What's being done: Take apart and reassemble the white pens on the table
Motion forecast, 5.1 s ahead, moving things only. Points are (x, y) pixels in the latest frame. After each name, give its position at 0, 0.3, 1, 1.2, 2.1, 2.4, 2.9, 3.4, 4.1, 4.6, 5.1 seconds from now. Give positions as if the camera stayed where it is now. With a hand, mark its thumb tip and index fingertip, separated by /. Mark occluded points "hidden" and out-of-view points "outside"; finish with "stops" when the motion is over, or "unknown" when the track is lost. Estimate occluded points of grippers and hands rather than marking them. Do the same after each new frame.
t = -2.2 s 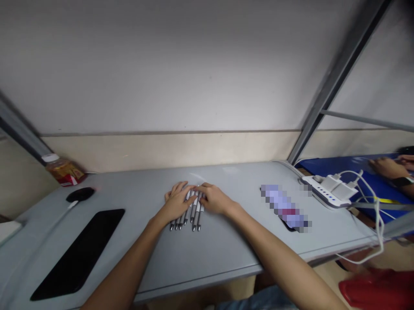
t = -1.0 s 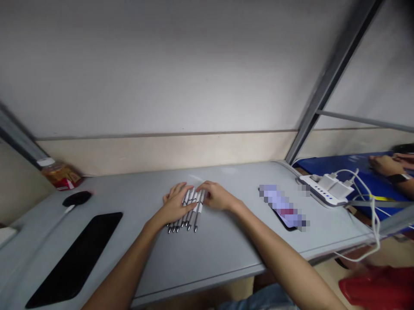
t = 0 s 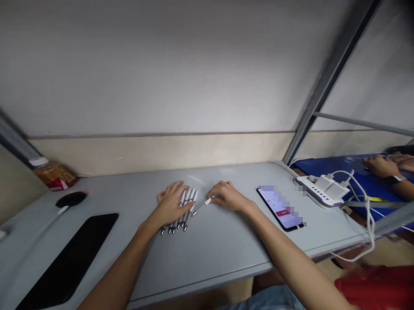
white and grey click pen: (206, 203) (209, 198) (207, 197) (206, 200) (206, 199) (205, 199) (206, 199) (205, 197) (210, 193) (200, 189) (207, 194)
left hand: (192, 202)/(190, 190) (192, 205)/(192, 191) (202, 202)/(205, 198) (200, 199)/(202, 201) (202, 200)/(203, 205) (203, 202)/(203, 203) (203, 200)/(202, 205) (202, 199)/(202, 204) (201, 198)/(209, 194) (196, 194)/(201, 192) (200, 198)/(204, 198)
right hand: (212, 200)/(209, 200) (215, 196)/(211, 196) (214, 196)/(212, 198) (212, 200)/(212, 209) (213, 200)/(209, 199) (209, 200)/(207, 203) (210, 200)/(207, 200) (208, 198)/(204, 198) (215, 193)/(211, 194) (221, 178)/(215, 178) (211, 197)/(205, 195)

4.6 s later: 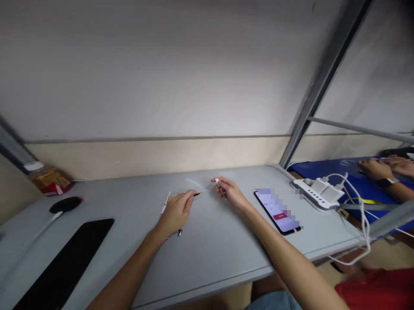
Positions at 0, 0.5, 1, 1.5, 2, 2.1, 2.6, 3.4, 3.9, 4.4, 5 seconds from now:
white and grey click pen: (198, 194) (204, 199) (201, 201) (202, 198) (205, 197) (205, 199) (203, 200) (209, 190) (233, 189) stops
left hand: (193, 198)/(199, 196) (198, 203)/(202, 202) (197, 202)/(199, 207) (199, 200)/(199, 197) (192, 195)/(193, 203) (193, 197)/(193, 205) (198, 203)/(197, 199) (194, 202)/(197, 198) (188, 207)/(191, 200) stops
right hand: (219, 182)/(213, 182) (208, 201)/(203, 199) (205, 202)/(203, 202) (205, 201)/(201, 199) (207, 199)/(204, 199) (206, 199)/(203, 199) (205, 202)/(202, 201) (214, 189)/(214, 188) (228, 175)/(227, 168) (228, 175)/(226, 168) (226, 176)/(224, 170)

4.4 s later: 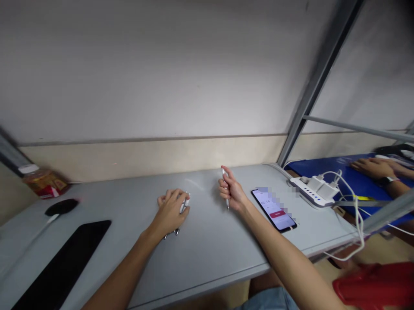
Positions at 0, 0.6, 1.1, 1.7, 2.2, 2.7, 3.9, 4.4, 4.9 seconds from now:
white and grey click pen: (226, 189) (223, 190) (223, 190) (231, 201) (233, 208) (235, 216) stops
white and grey click pen: hidden hidden hidden hidden (187, 202) (190, 207) (193, 197) (195, 198) (196, 199)
right hand: (224, 175)/(222, 168) (222, 175)/(220, 170) (221, 176)/(223, 175) (226, 194)/(223, 190) (229, 193)/(227, 187) (229, 195)/(229, 191) (205, 196)/(203, 198) (208, 196)/(208, 199) (205, 200)/(203, 192)

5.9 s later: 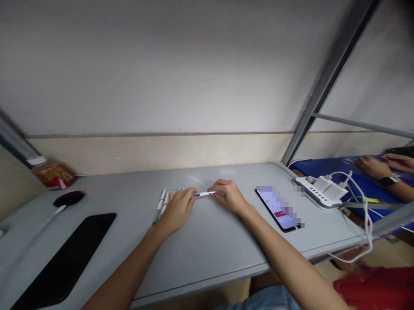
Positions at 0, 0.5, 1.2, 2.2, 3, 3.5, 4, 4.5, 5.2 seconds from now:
white and grey click pen: (203, 194) (202, 195) (203, 196) (198, 196) (231, 185) (231, 186) (231, 186) (242, 193) (244, 206)
left hand: (196, 198)/(199, 197) (197, 198)/(198, 201) (197, 199)/(199, 201) (184, 199)/(190, 205) (183, 196)/(182, 190) (183, 199)/(184, 193) (184, 199)/(184, 193) (184, 198)/(183, 193) (185, 199)/(183, 198)
right hand: (213, 194)/(207, 193) (210, 200)/(208, 192) (214, 190)/(215, 200) (208, 198)/(209, 201) (229, 173)/(228, 164) (229, 173)/(227, 166) (228, 173)/(227, 171) (235, 182)/(235, 179) (239, 190)/(237, 187)

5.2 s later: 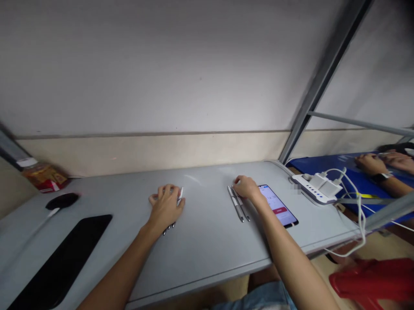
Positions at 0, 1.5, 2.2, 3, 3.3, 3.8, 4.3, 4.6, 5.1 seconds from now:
white and grey click pen: (241, 204) hidden (243, 216) stops
white and grey click pen: (180, 197) (197, 198) (199, 194) (200, 194) (202, 194) (201, 192) (203, 190) (200, 194) (200, 194)
left hand: (183, 198)/(180, 197) (198, 200)/(197, 202) (188, 198)/(190, 204) (192, 198)/(192, 201) (192, 197)/(192, 200) (192, 197)/(196, 196) (189, 195)/(194, 193) (193, 198)/(194, 201) (192, 198)/(195, 200)
right hand: (236, 188)/(235, 185) (204, 193)/(205, 199) (208, 187)/(214, 199) (209, 196)/(210, 188) (209, 196)/(209, 188) (215, 192)/(210, 192) (218, 187)/(211, 186) (207, 195)/(203, 192) (210, 190)/(211, 198)

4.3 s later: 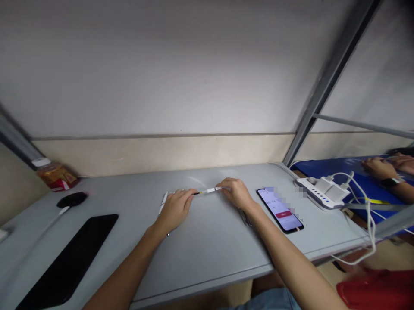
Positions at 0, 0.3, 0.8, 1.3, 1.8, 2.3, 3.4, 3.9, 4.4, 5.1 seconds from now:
white and grey click pen: (207, 191) (203, 196) (204, 195) (205, 197) (203, 195) (201, 196) (231, 186) (232, 184) (230, 198) (234, 206)
left hand: (193, 196)/(198, 195) (196, 199)/(197, 202) (196, 199)/(198, 201) (199, 200)/(199, 203) (195, 199)/(197, 201) (194, 199)/(193, 206) (185, 200)/(185, 194) stops
right hand: (222, 189)/(215, 188) (211, 196)/(206, 194) (214, 192)/(214, 200) (215, 190)/(215, 200) (211, 203)/(209, 192) (211, 197)/(208, 198) (230, 173)/(228, 164) (232, 171)/(230, 164) (225, 185)/(226, 182) (226, 195)/(227, 188)

